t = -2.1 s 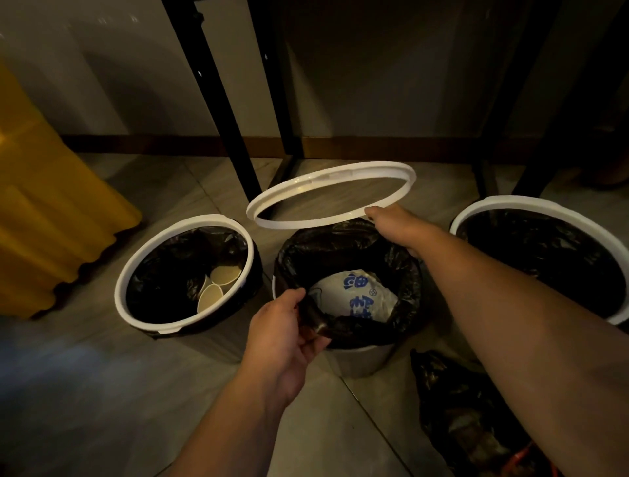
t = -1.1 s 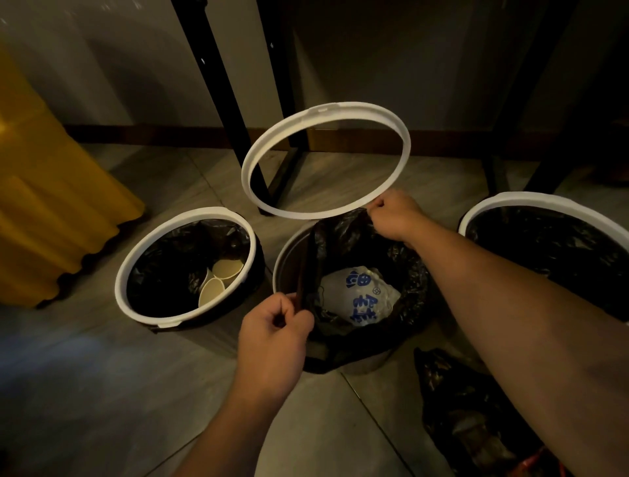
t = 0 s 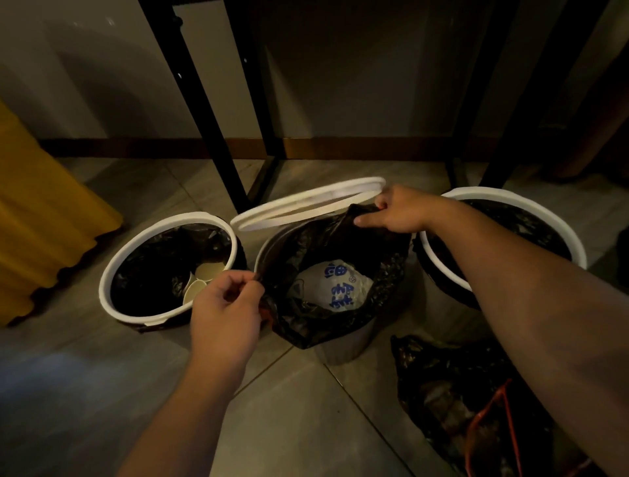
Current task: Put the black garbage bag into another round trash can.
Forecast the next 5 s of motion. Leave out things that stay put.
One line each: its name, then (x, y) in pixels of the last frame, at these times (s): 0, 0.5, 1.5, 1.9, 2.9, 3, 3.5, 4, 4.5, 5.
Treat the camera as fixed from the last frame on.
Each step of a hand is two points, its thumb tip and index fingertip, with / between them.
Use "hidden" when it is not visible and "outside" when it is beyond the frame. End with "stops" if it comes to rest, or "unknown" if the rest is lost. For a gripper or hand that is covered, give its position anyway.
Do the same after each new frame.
filled black drawstring garbage bag: (334, 277) (336, 279) (328, 277) (326, 273) (351, 293) (352, 294) (347, 283) (342, 285) (342, 280) (328, 279)
left hand: (255, 284)/(265, 279) (274, 279)/(262, 273) (270, 308)/(276, 297) (255, 288)/(251, 289) (345, 239)/(344, 256) (346, 241)/(345, 255) (326, 282)/(337, 274) (305, 260)/(310, 256) (279, 198)/(312, 217) (276, 174)/(297, 186)
right hand: (358, 225)/(377, 223) (353, 219)/(362, 222) (385, 250)/(366, 234) (369, 219)/(367, 217) (349, 274)/(339, 258) (351, 278)/(336, 258) (352, 229)/(354, 235) (332, 226)/(335, 218) (322, 195)/(321, 202) (317, 212)/(309, 197)

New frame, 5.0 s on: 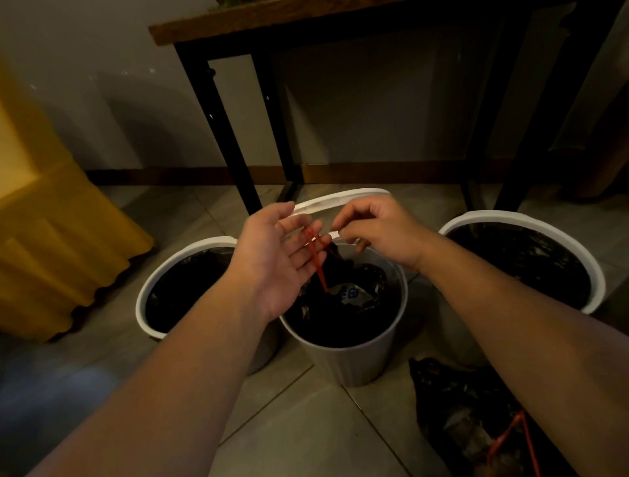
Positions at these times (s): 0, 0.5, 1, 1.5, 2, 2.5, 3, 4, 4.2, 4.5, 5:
filled black drawstring garbage bag: (344, 300) (336, 310) (327, 312) (329, 311) (335, 310) (340, 312) (341, 312) (341, 318) (338, 319) (341, 329) (335, 336)
left hand: (297, 206)/(316, 215) (293, 164)/(310, 183) (269, 133)/(289, 158) (275, 108)/(296, 137) (292, 190)/(285, 171) (293, 282)/(274, 291) (307, 249)/(297, 201) (322, 242)/(338, 276) (308, 233)/(327, 258) (326, 245)/(323, 254) (318, 298)/(316, 295)
right hand: (333, 238)/(326, 225) (294, 266)/(306, 263) (299, 263)/(305, 269) (311, 268)/(309, 258) (307, 253)/(298, 244) (341, 233)/(338, 238) (357, 211)/(358, 210) (335, 258)/(335, 259) (345, 254)/(345, 257) (324, 291)/(317, 289) (313, 294)/(307, 278)

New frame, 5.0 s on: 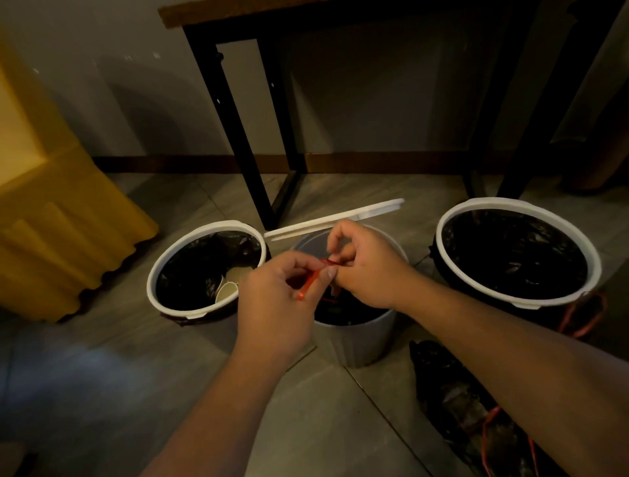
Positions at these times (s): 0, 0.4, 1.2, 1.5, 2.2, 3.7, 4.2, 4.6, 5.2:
gray round trash can: (352, 321) (352, 321) (352, 321) (352, 321) (352, 321) (352, 321) (352, 303) (352, 295) (352, 287)
filled black drawstring garbage bag: (344, 308) (347, 304) (348, 293) (348, 292) (358, 293) hidden hidden hidden (342, 440)
left hand: (328, 272)/(326, 268) (327, 280)/(325, 273) (261, 296)/(256, 327) (254, 318)/(248, 348) (304, 200)/(324, 207) unknown
right hand: (322, 270)/(317, 253) (330, 259)/(317, 253) (428, 222)/(427, 212) (431, 222)/(433, 212) (363, 213)/(349, 212) unknown

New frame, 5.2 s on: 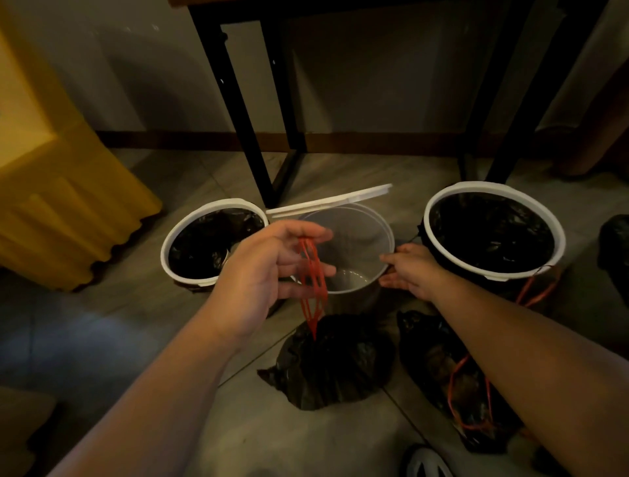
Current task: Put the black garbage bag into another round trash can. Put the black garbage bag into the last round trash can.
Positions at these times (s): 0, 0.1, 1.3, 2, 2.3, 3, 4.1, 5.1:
gray round trash can: (346, 261) (346, 259) (346, 246) (341, 240) (375, 221) stops
filled black drawstring garbage bag: (332, 360) (338, 359) (306, 366) stops
empty black garbage bag: outside outside outside outside outside outside (400, 22) (313, 237)
left hand: (290, 259)/(323, 239) (297, 266)/(327, 249) (284, 243)/(287, 242) unknown
right hand: (380, 258)/(384, 256) (380, 258)/(384, 256) (387, 248)/(396, 242) (392, 240)/(389, 222) (451, 98)/(448, 89) outside (482, 30)/outside (376, 229)/(365, 248)

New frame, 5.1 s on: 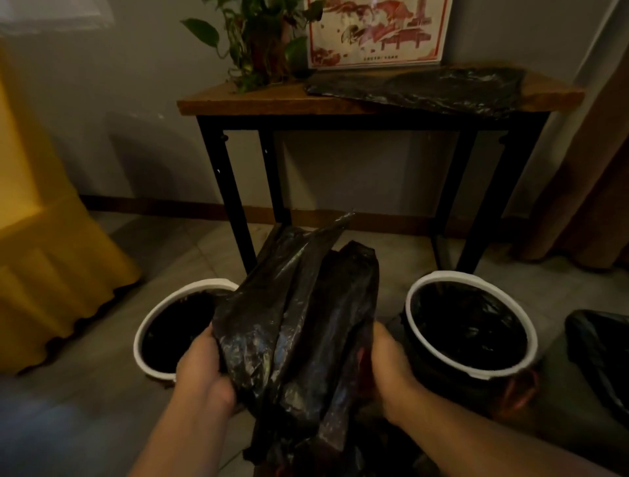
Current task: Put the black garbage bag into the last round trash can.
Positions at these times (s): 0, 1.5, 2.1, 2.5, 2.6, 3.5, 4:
empty black garbage bag: (300, 334) (352, 391) (319, 383) (335, 405) (333, 405) (324, 413) (322, 413)
left hand: (235, 315)/(247, 316) (323, 286)/(329, 291) (356, 319)/(338, 295) (328, 292)/(326, 292) (319, 290)/(318, 294) (281, 293)/(284, 301) (296, 311)/(295, 304)
right hand: (362, 327)/(351, 343) (342, 249)/(345, 248) (375, 223)/(381, 222) (347, 272)/(349, 263) (348, 276)/(345, 269) (317, 300)/(316, 271) (319, 298)/(307, 268)

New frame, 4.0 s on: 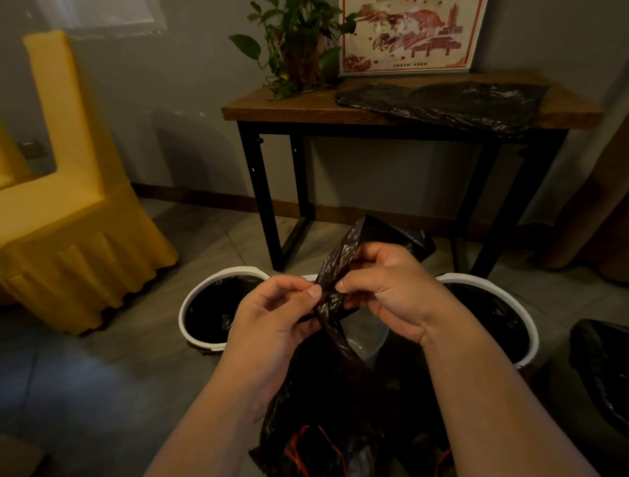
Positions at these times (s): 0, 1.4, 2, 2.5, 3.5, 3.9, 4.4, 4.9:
empty black garbage bag: (334, 374) (341, 378) (309, 380) (315, 367) (323, 418) (327, 426) (334, 433) (318, 414)
left hand: (319, 295)/(318, 290) (294, 294)/(287, 266) (266, 281)/(270, 265) (257, 272)/(256, 252) (287, 332)/(265, 343) (292, 358)/(278, 357) (298, 357)/(300, 369) (260, 355)/(275, 350)
right hand: (337, 288)/(329, 263) (326, 282)/(321, 259) (321, 343)/(322, 322) (328, 294)/(330, 278) (306, 362)/(300, 336) (332, 368)/(328, 331) (342, 376)/(338, 354) (296, 345)/(306, 337)

